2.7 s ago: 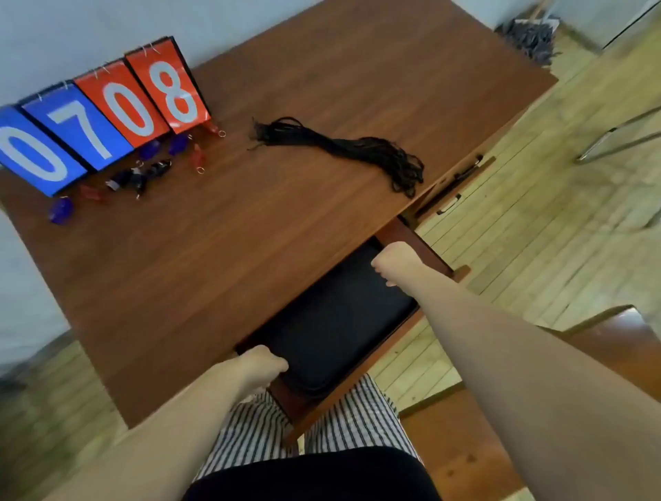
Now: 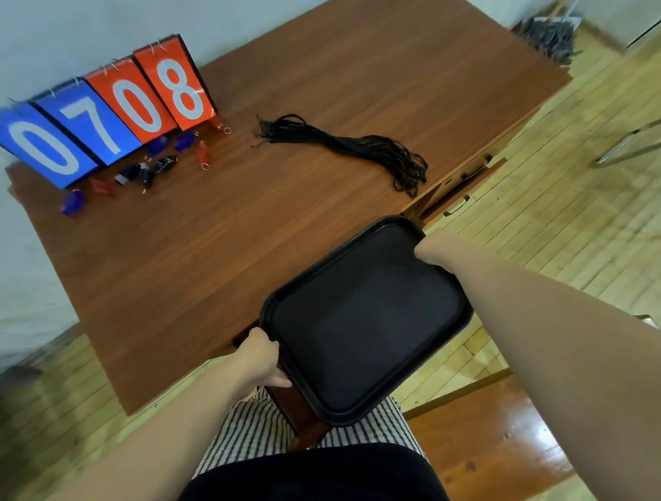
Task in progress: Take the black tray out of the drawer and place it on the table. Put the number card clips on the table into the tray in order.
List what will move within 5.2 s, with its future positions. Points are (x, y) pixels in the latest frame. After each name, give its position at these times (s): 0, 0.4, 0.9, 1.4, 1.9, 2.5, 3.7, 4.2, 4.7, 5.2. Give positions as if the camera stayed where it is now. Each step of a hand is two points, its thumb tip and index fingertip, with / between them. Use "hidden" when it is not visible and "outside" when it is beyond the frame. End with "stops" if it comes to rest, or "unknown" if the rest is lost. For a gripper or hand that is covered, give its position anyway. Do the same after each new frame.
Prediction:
black plastic tray: (367, 318) (306, 263) (237, 244) (200, 233) (200, 243) (207, 270) (204, 273) (198, 272) (190, 266) (190, 266)
black whistle with grey tip: (147, 179) (147, 179) (147, 179) (147, 179) (147, 179) (147, 179) (147, 179) (147, 179) (147, 179) (126, 203)
left hand: (275, 346)/(272, 343) (213, 282)/(220, 288) (173, 283)/(141, 275) (139, 282)/(116, 265) (132, 279)/(118, 269) (130, 284)/(123, 272) (128, 276)/(83, 259) (115, 263)/(111, 253) (101, 241)/(102, 238) (101, 239)/(105, 239)
right hand: (426, 249)/(428, 250) (382, 215)/(387, 217) (295, 190)/(306, 178) (272, 194)/(273, 177) (277, 202)/(277, 184) (288, 202)/(289, 200) (284, 210)/(286, 200) (285, 208)/(288, 199) (152, 188)/(149, 172) (145, 183)/(138, 171)

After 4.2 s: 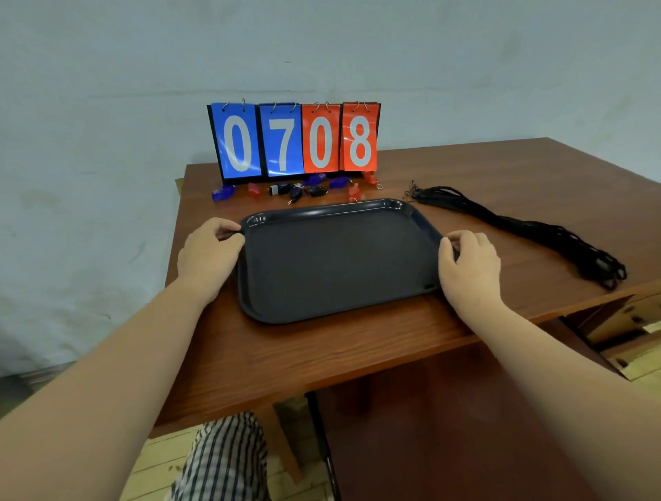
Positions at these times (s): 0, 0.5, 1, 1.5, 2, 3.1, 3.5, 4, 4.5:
black whistle with grey tip: (295, 193) (295, 193) (273, 198) (244, 204) (251, 207) (256, 221) stops
left hand: (242, 234)/(242, 227) (235, 218)/(238, 217) (238, 216)/(240, 218) (238, 216)/(235, 198) (238, 203)/(245, 193) (252, 224)/(251, 209) (236, 201)/(237, 198) (233, 209)/(236, 204) (232, 208)/(237, 205)
right hand: (447, 240)/(447, 238) (306, 191)/(309, 180) (294, 196)/(292, 186) (256, 206)/(251, 193) (263, 205)/(259, 199) (262, 227)/(260, 212) (279, 200)/(282, 192) (326, 199)/(319, 177) (302, 198)/(311, 185)

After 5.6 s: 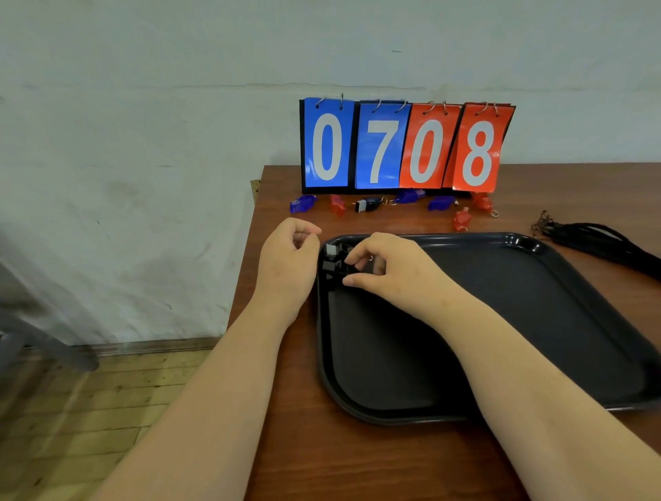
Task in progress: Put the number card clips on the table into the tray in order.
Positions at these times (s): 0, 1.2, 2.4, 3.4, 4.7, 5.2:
red whistle: (462, 219) (462, 219) (463, 212) (384, 230) (343, 282) (341, 277)
right hand: (343, 278)/(344, 260) (345, 272)/(348, 252) (457, 212)/(459, 218) (386, 226)/(376, 223) (343, 294)/(347, 272) (340, 289)/(350, 269)

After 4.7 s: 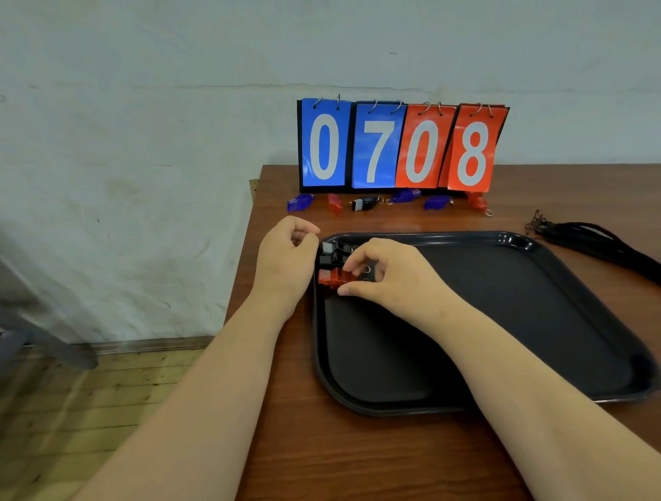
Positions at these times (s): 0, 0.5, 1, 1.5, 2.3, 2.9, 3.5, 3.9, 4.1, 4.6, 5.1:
black whistle with grey tip: (365, 204) (365, 204) (365, 204) (365, 204) (369, 209) (356, 258) (335, 291) (339, 291) stops
left hand: (309, 232)/(317, 225) (309, 232)/(316, 225) (309, 232)/(316, 225) (308, 232)/(318, 225) (309, 233)/(318, 226) (305, 261)/(311, 243) (304, 274)/(312, 266) (312, 277)/(318, 273) (319, 277)/(319, 278) (318, 277)/(316, 278) (315, 272)/(318, 267)
right hand: (338, 290)/(342, 268) (336, 285)/(345, 265) (336, 283)/(347, 262) (377, 205)/(374, 198) (362, 210)/(360, 205) (373, 260)/(367, 246) (332, 300)/(339, 280) (339, 296)/(345, 276) (341, 296)/(349, 275) (344, 291)/(347, 274) (344, 291)/(345, 274)

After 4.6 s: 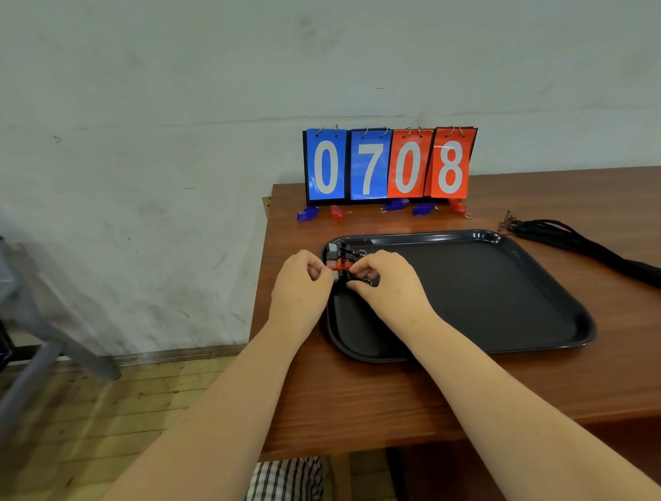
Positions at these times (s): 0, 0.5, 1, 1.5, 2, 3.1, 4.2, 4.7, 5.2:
red whistle: (337, 213) (337, 213) (337, 213) (337, 213) hidden (385, 263) (348, 292) (345, 290) (344, 287)
left hand: (327, 268)/(325, 269) (324, 264)/(326, 261) (325, 265)/(328, 262) (311, 267)/(320, 249) (308, 276)/(317, 247) (307, 279)/(319, 252) stops
right hand: (348, 279)/(349, 266) (348, 279)/(348, 267) (347, 279)/(349, 267) (384, 240)/(379, 237) (332, 221)/(323, 209) (375, 248)/(374, 251) (346, 297)/(349, 280) (345, 296)/(347, 279) (346, 294)/(351, 275)

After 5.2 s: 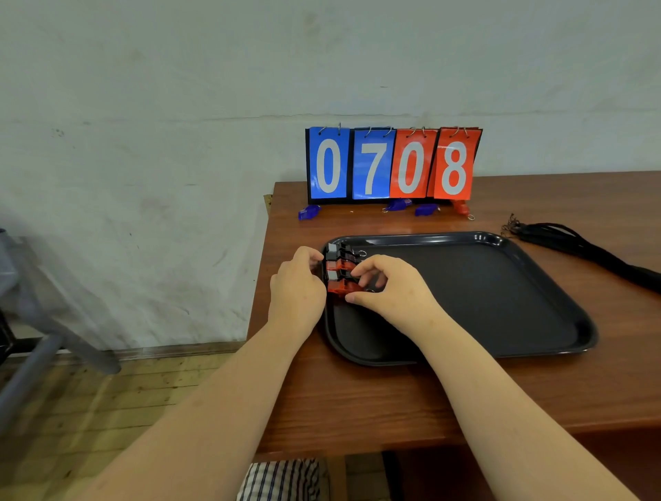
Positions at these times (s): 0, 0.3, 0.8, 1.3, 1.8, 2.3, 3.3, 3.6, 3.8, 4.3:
blue whistle: (309, 213) (309, 213) (309, 213) (309, 213) (315, 209) (319, 218) (352, 220) (346, 274) (346, 291) (345, 304)
left hand: (306, 281)/(320, 254) (306, 280)/(319, 253) (305, 282)/(318, 253) (304, 270)/(310, 247) (308, 222)/(319, 215) (320, 218)/(317, 214) (357, 224)/(352, 206) (342, 279)/(347, 262) (342, 299)/(343, 276) (345, 305)/(343, 288)
right hand: (345, 295)/(351, 275) (347, 295)/(353, 276) (346, 288)/(355, 274) (356, 259)/(364, 266) (369, 249)/(369, 255) (360, 213)/(357, 214) (354, 226)/(356, 210) (353, 284)/(354, 266) (356, 296)/(358, 279) (354, 310)/(359, 298)

